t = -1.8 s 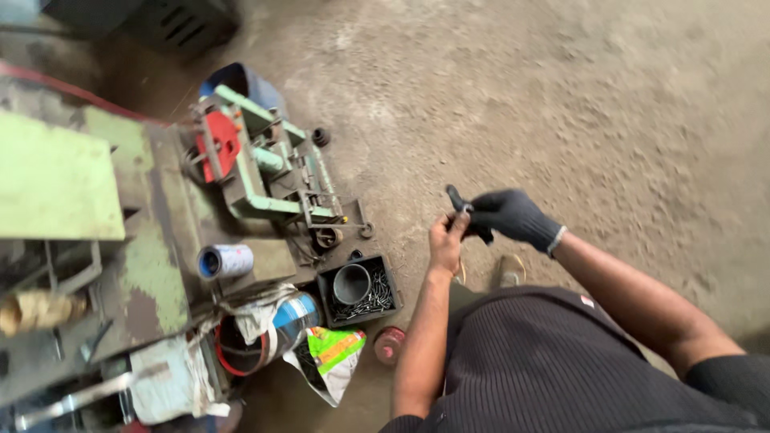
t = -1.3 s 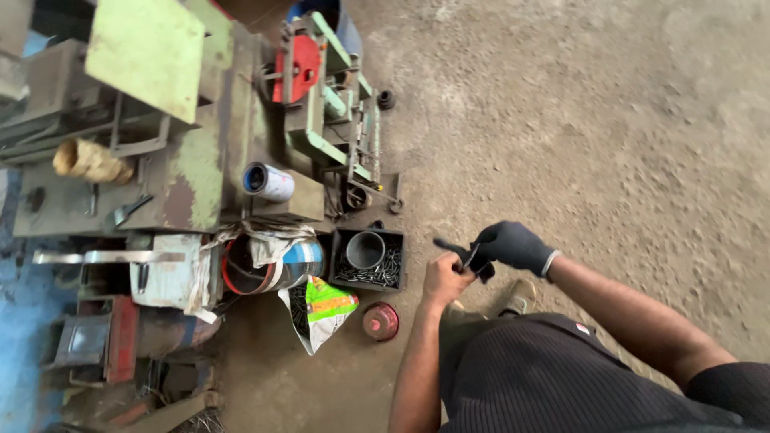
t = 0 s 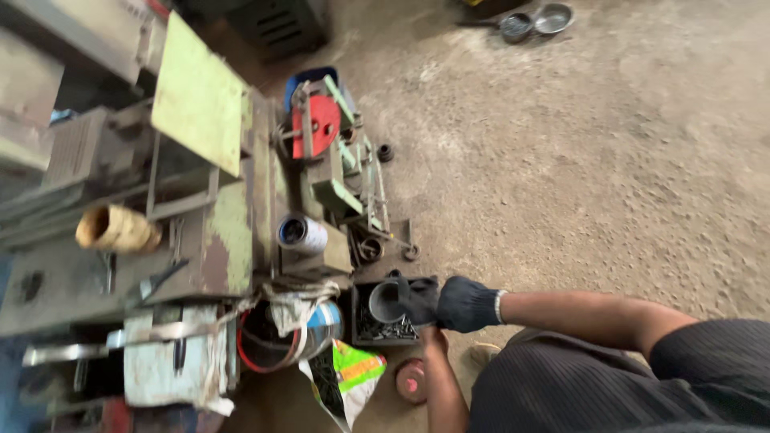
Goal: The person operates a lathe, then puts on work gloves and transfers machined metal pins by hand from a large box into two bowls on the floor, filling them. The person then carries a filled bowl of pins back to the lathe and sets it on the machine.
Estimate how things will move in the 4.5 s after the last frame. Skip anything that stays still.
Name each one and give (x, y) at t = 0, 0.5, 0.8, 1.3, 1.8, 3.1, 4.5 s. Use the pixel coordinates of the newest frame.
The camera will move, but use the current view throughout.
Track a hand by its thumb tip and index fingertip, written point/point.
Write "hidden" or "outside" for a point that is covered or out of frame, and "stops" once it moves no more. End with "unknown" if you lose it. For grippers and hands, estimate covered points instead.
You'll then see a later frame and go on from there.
maroon plastic bowl: (411, 380) (411, 380) (411, 380) (411, 380) (411, 380) (410, 395) (439, 374)
grey plastic bowl: (386, 302) (386, 302) (386, 302) (386, 302) (386, 302) (386, 302) (380, 344)
left hand: (418, 296)/(423, 286) (385, 274)/(393, 264) (377, 278)/(385, 268) (366, 284)/(375, 275) (319, 359)/(324, 340) (388, 420)/(401, 422) (429, 398)/(434, 402)
right hand: (446, 327)/(453, 320) (425, 337)/(434, 326) (426, 340)/(432, 330) (418, 351)/(425, 343) (422, 373)/(427, 359) (390, 415)/(389, 399) (363, 355)/(359, 353)

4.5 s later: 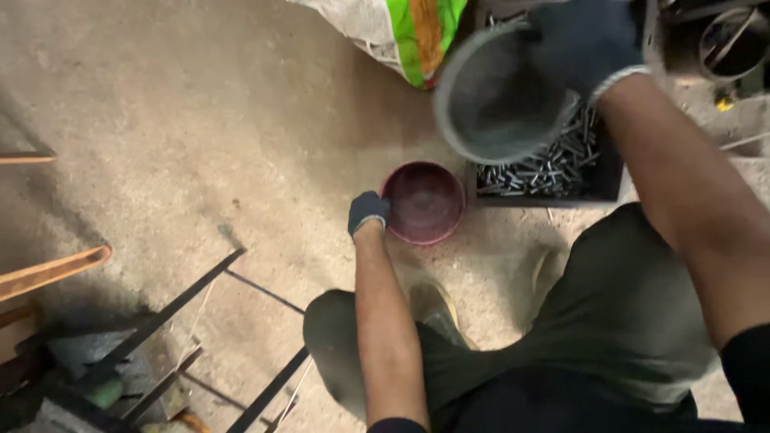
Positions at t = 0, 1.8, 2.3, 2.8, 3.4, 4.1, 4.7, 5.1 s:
grey plastic bowl: (505, 94) (396, 112) stops
black crate of metal pins: (553, 114) (572, 109) (564, 110) (559, 91) (552, 109) stops
left hand: (388, 192)/(380, 196) (546, 202)/(565, 175) (540, 200)/(553, 174) (552, 192)/(540, 139) (544, 157)/(519, 99) (519, 120)/(515, 104) (522, 134)/(520, 130) (525, 140)/(518, 138)

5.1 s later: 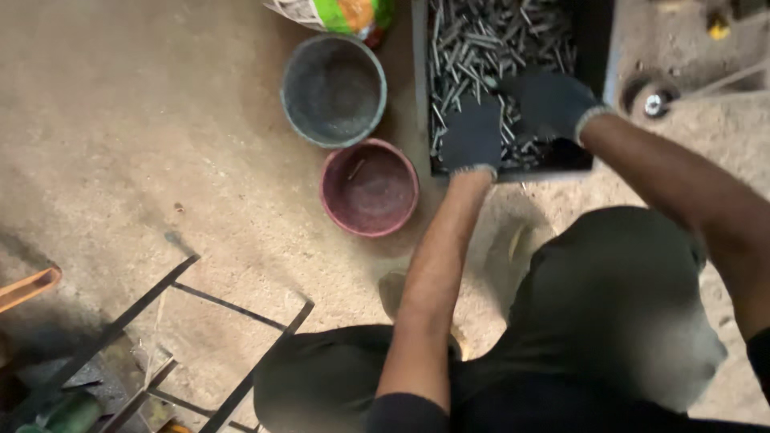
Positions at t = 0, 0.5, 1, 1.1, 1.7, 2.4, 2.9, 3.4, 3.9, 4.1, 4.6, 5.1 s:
handful of metal pins: (507, 115) (516, 101) (402, 156) (365, 173) (371, 183) stops
left hand: (489, 105)/(482, 104) (503, 114)/(499, 80) (405, 174)/(391, 154) (375, 186)/(366, 164) (450, 161)/(453, 125) (480, 85)/(465, 7) (497, 112)/(487, 73) (474, 86)/(466, 55) (481, 112)/(483, 77) (487, 99)/(481, 90) (485, 119)/(488, 109) (483, 134)/(492, 112)
right hand: (506, 140)/(482, 85) (500, 130)/(495, 84) (415, 190)/(402, 149) (376, 205)/(353, 172) (511, 143)/(493, 71) (493, 83)/outside (505, 114)/(505, 74) (506, 134)/(474, 44) (526, 152)/(488, 71) (524, 150)/(496, 76) (510, 147)/(492, 94) (512, 153)/(495, 100)

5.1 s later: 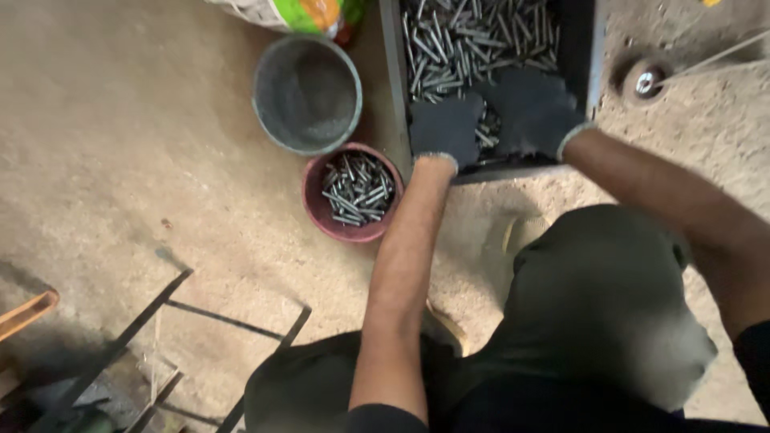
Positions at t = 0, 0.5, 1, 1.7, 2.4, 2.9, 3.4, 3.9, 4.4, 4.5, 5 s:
black crate of metal pins: (493, 65) (493, 65) (493, 65) (493, 65) (493, 65) (490, 63) (472, 75) (478, 65) (485, 64) stops
handful of metal pins: (487, 126) (486, 120) (498, 101) (324, 183) (344, 182) (344, 182) hidden hidden hidden hidden hidden
left hand: (467, 130)/(475, 106) (472, 131)/(477, 101) (493, 122)/(484, 78) (350, 194)/(318, 167) (410, 198)/(357, 160) (441, 141)/(404, 102) (400, 114)/(375, 99) (400, 77)/(380, 63) (454, 112)/(415, 72) (467, 144)/(451, 88) (458, 148)/(464, 76)
right hand: (497, 148)/(476, 95) (482, 134)/(477, 90) (491, 125)/(484, 70) (347, 201)/(326, 167) (462, 131)/(447, 77) (571, 18)/outside (554, 24)/(579, 26) (553, 26)/(584, 20) (546, 78)/(573, 13) (519, 133)/(514, 43) (513, 153)/(468, 66)

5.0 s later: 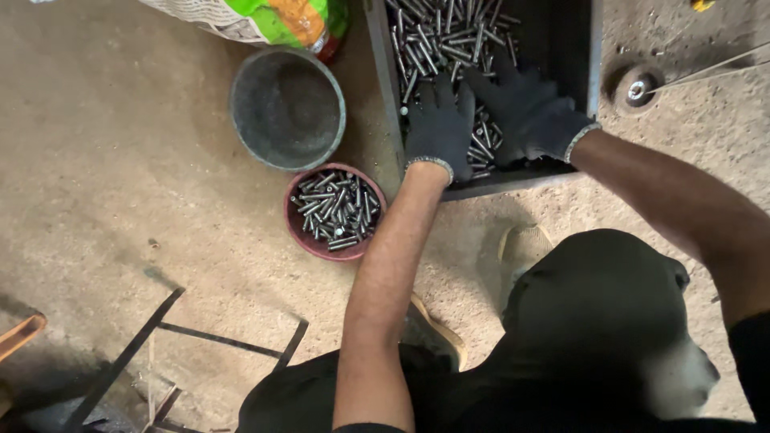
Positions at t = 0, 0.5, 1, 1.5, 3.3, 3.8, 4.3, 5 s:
handful of metal pins: hidden hidden (486, 126) (494, 131) (295, 86) (294, 103) stops
left hand: (456, 155)/(461, 83) (461, 129)/(450, 56) (464, 118)/(459, 83) (468, 112)/(466, 95) (298, 98)/(283, 71) (467, 132)/(458, 97) (474, 44)/outside (477, 164)/(455, 88)
right hand: (513, 162)/(466, 73) (492, 140)/(454, 51) (497, 156)/(464, 81) (495, 151)/(474, 89) (314, 110)/(304, 86) unknown

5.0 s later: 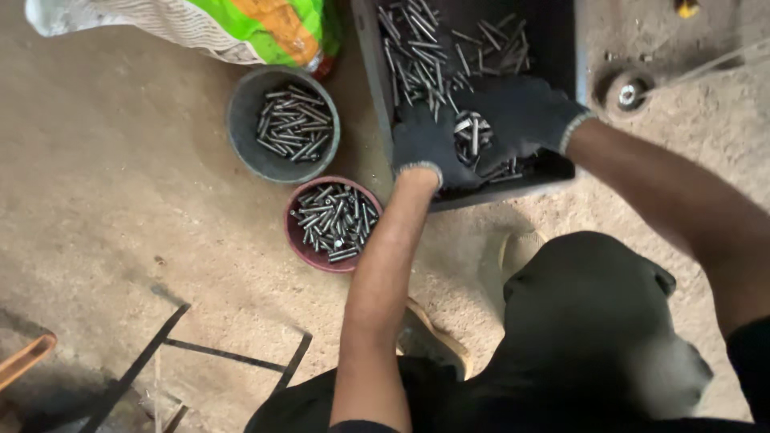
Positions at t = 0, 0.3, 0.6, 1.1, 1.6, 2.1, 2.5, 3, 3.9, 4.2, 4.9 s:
handful of metal pins: (472, 135) (472, 133) (477, 143) (480, 140) (484, 143) (486, 147) (488, 141) (488, 120) (276, 124) stops
left hand: (472, 176)/(447, 103) (463, 172)/(448, 111) (464, 180)/(453, 96) (468, 148)/(458, 106) (471, 160)/(464, 119) (480, 177)/(464, 125) (479, 174)/(466, 121) (480, 156)/(462, 97) (300, 135)/(280, 108) (359, 96)/(359, 91) (365, 86)/(353, 76)
right hand: (478, 169)/(450, 95) (482, 166)/(457, 101) (486, 183)/(462, 102) (484, 174)/(460, 102) (483, 182)/(463, 124) (494, 180)/(483, 127) (492, 169)/(481, 136) (487, 143)/(478, 108) (385, 80)/(396, 80) (502, 175)/(491, 100) (434, 134)/(411, 86)

